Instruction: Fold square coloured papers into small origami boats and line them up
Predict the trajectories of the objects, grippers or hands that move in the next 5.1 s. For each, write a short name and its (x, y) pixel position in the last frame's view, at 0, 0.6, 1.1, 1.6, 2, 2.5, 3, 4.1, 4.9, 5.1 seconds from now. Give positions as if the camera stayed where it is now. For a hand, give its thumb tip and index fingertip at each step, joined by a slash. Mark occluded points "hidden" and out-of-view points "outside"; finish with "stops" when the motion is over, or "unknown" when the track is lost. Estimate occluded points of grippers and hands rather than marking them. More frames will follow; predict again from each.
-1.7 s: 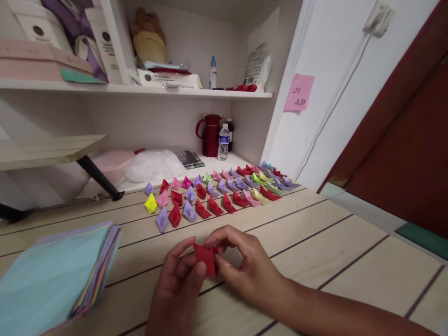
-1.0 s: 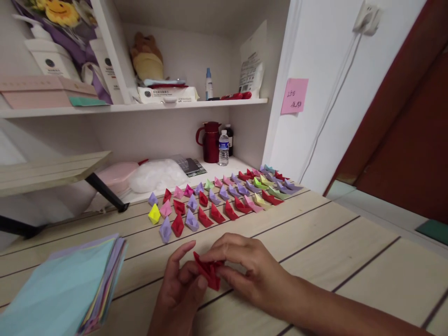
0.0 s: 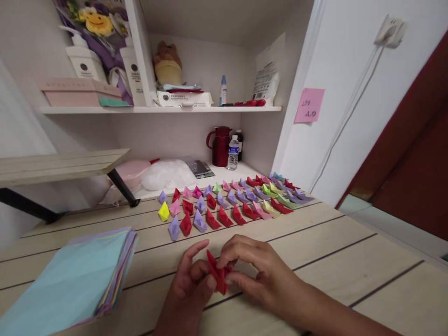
red folded origami paper: (218, 273) (222, 276) (221, 275) (222, 275) (223, 279) (220, 284) (223, 294) (230, 301) (223, 301) (222, 299)
left hand: (215, 274)/(205, 242) (219, 276)/(209, 244) (218, 275)/(210, 243) (230, 286)/(224, 257) (227, 290)/(222, 256) (209, 292)/(218, 273) (206, 316)/(216, 291) (215, 304)/(221, 308) (213, 308)/(217, 310) (215, 308)/(216, 311)
right hand: (228, 276)/(221, 274) (229, 274)/(216, 275) (230, 273)/(220, 279) (228, 274)/(225, 278) (231, 276)/(229, 283) (227, 281)/(224, 284) (227, 281)/(221, 292) (230, 282)/(219, 285) (230, 303)/(219, 289) (228, 302)/(217, 289)

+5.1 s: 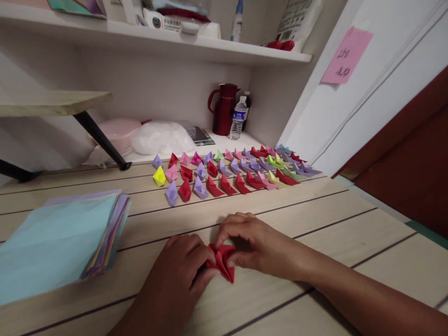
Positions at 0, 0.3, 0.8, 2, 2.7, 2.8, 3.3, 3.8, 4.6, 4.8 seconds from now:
red folded origami paper: (223, 261) (224, 261) (225, 265) (221, 255) (220, 261) (218, 259) (214, 256) (213, 249) (215, 241) (213, 247)
left hand: (215, 269)/(215, 271) (213, 274)/(218, 270) (213, 271)/(219, 266) (203, 261)/(215, 268) (198, 248)/(203, 238) (201, 243)/(210, 246) (205, 252)/(209, 237) (204, 246)/(202, 251) (208, 250)/(201, 245) (204, 250)/(198, 228)
right hand: (229, 264)/(219, 253) (226, 267)/(215, 254) (226, 262)/(219, 259) (229, 242)/(213, 237) (221, 260)/(223, 254) (220, 259)/(223, 253) (217, 255)/(220, 250) (227, 242)/(208, 223) (216, 261)/(206, 229) (215, 269)/(199, 240)

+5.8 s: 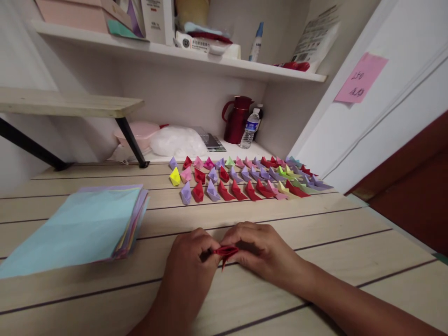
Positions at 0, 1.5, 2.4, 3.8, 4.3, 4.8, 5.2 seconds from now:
red folded origami paper: (225, 253) (230, 230) (217, 236) (228, 244) (233, 248) (239, 232) (228, 241)
left hand: (213, 253)/(219, 262) (213, 231)/(220, 239) (219, 228)/(215, 249) (229, 238)/(225, 252) (234, 248)/(233, 269) (229, 243)/(234, 246) (233, 251)/(224, 225)
right hand: (225, 261)/(220, 250) (230, 227)/(231, 222) (240, 222)/(230, 214) (237, 246)/(223, 231) (236, 247)/(228, 226) (240, 227)/(241, 232) (234, 238)/(242, 237)

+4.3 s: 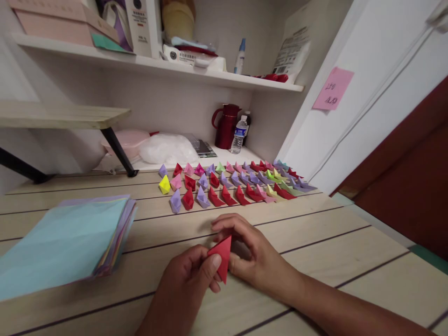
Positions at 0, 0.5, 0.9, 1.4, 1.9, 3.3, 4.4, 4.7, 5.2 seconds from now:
red folded origami paper: (221, 257) (226, 240) (217, 250) (215, 257) (213, 257) (220, 247) (220, 251) (218, 254) (218, 260)
left hand: (222, 256)/(222, 279) (216, 252)/(222, 255) (222, 259)/(214, 233) (216, 262)/(218, 230) (209, 262)/(212, 229) (224, 264)/(219, 238) (218, 258)/(219, 263) (216, 253)/(216, 255) (217, 259)/(213, 277)
right hand: (224, 255)/(215, 235) (227, 234)/(228, 239) (222, 246)/(230, 244) (219, 259)/(221, 258) (218, 252)/(204, 251) (215, 253)/(227, 260) (220, 236)/(229, 261) (218, 243)/(226, 265) (217, 264)/(223, 276)

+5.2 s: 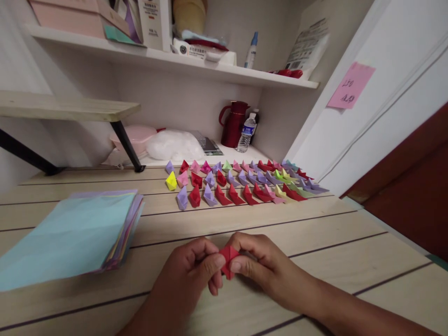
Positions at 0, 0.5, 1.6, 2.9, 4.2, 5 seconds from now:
red folded origami paper: (228, 259) (221, 244) (234, 224) (226, 250) (226, 243) (229, 244)
left hand: (226, 258)/(222, 277) (220, 244)/(217, 264) (225, 238)/(224, 236) (224, 238)/(222, 259) (224, 238)/(213, 277) (225, 241)/(211, 281)
right hand: (228, 264)/(234, 277) (224, 248)/(222, 256) (242, 220)/(236, 236) (233, 256)/(224, 231) (234, 253)/(228, 233) (238, 253)/(229, 237)

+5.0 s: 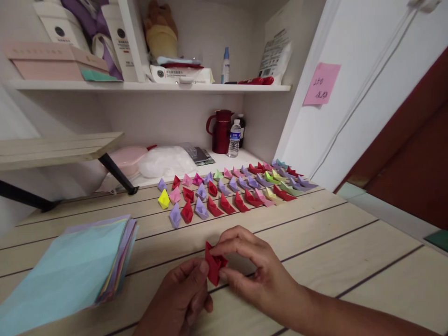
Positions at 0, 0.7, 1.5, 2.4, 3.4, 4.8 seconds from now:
red folded origami paper: (214, 263) (218, 261) (220, 261) (218, 280) (219, 275) (221, 278)
left hand: (210, 260)/(200, 303) (213, 263)/(218, 283) (212, 269)/(201, 250) (213, 282)/(215, 276) (216, 272)/(218, 268) (210, 277)/(218, 282)
right hand: (224, 271)/(212, 257) (228, 263)/(223, 272) (228, 257)/(224, 264) (220, 275)/(220, 280) (221, 270)/(221, 276) (229, 281)/(225, 275)

